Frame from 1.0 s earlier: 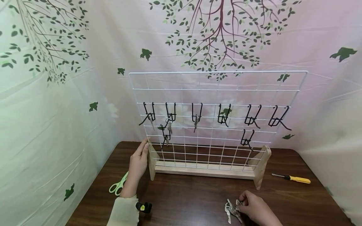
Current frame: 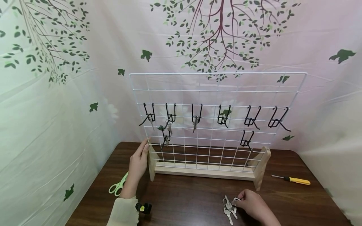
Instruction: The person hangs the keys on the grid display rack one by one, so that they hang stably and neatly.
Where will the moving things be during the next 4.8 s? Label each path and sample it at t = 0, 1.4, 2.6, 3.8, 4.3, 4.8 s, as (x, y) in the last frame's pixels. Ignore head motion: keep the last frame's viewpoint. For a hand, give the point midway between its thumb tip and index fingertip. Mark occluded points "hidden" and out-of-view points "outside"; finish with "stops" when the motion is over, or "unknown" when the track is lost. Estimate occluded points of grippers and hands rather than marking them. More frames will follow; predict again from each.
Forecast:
silver key on a ring: (235, 204) (234, 210) (221, 190) (229, 143) (227, 141) (225, 137)
left hand: (150, 142) (148, 144) (147, 150) stops
right hand: (239, 205) (237, 205) (227, 186) (238, 139) (237, 136) (235, 135)

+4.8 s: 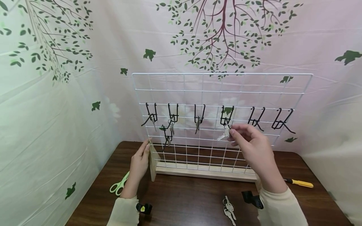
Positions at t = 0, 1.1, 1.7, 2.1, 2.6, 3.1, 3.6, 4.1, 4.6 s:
silver key on a ring: (225, 133) (232, 123) stops
silver key on a ring: (230, 207) (230, 207) (230, 207) (230, 207) (229, 196) (227, 195) (229, 197) (228, 195) (229, 191)
right hand: (234, 130) (237, 152) (237, 178) (237, 190) (236, 198) (236, 199) (235, 198) (234, 195) (233, 187)

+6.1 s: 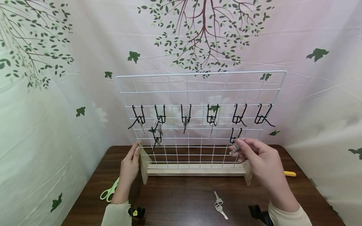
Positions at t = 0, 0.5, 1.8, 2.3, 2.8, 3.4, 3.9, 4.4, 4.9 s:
silver key on a ring: (236, 147) (239, 137) (233, 126) (231, 119) stops
silver key on a ring: (221, 210) (221, 210) (221, 210) (221, 210) (221, 210) (221, 210) (221, 210) (215, 183) (215, 183)
left hand: (140, 146) (140, 146) (141, 139) stops
right hand: (240, 143) (244, 131) (239, 123) (243, 126) (235, 148) (217, 160) (217, 174) (220, 197) (219, 193)

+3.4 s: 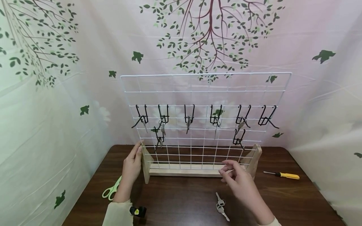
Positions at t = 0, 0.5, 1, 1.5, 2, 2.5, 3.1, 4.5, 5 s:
silver key on a ring: (222, 212) (222, 212) (227, 201) (226, 201) (225, 203) (222, 196) (215, 191) (237, 162) (237, 160)
right hand: (224, 169) (223, 182) (227, 208) (225, 204) (224, 205) (221, 198) (217, 189) (243, 159) (243, 157)

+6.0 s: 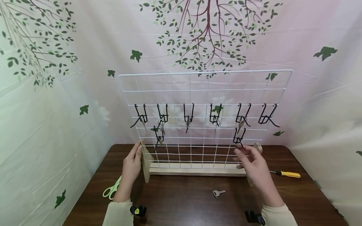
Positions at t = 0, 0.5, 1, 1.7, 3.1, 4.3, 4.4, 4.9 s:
silver key on a ring: (218, 193) (218, 193) (217, 194) (216, 196) (215, 192) (254, 157) (260, 153) (270, 148)
right hand: (242, 150) (227, 166) (218, 193) (219, 200) (216, 192) (258, 149) (266, 144) (277, 139)

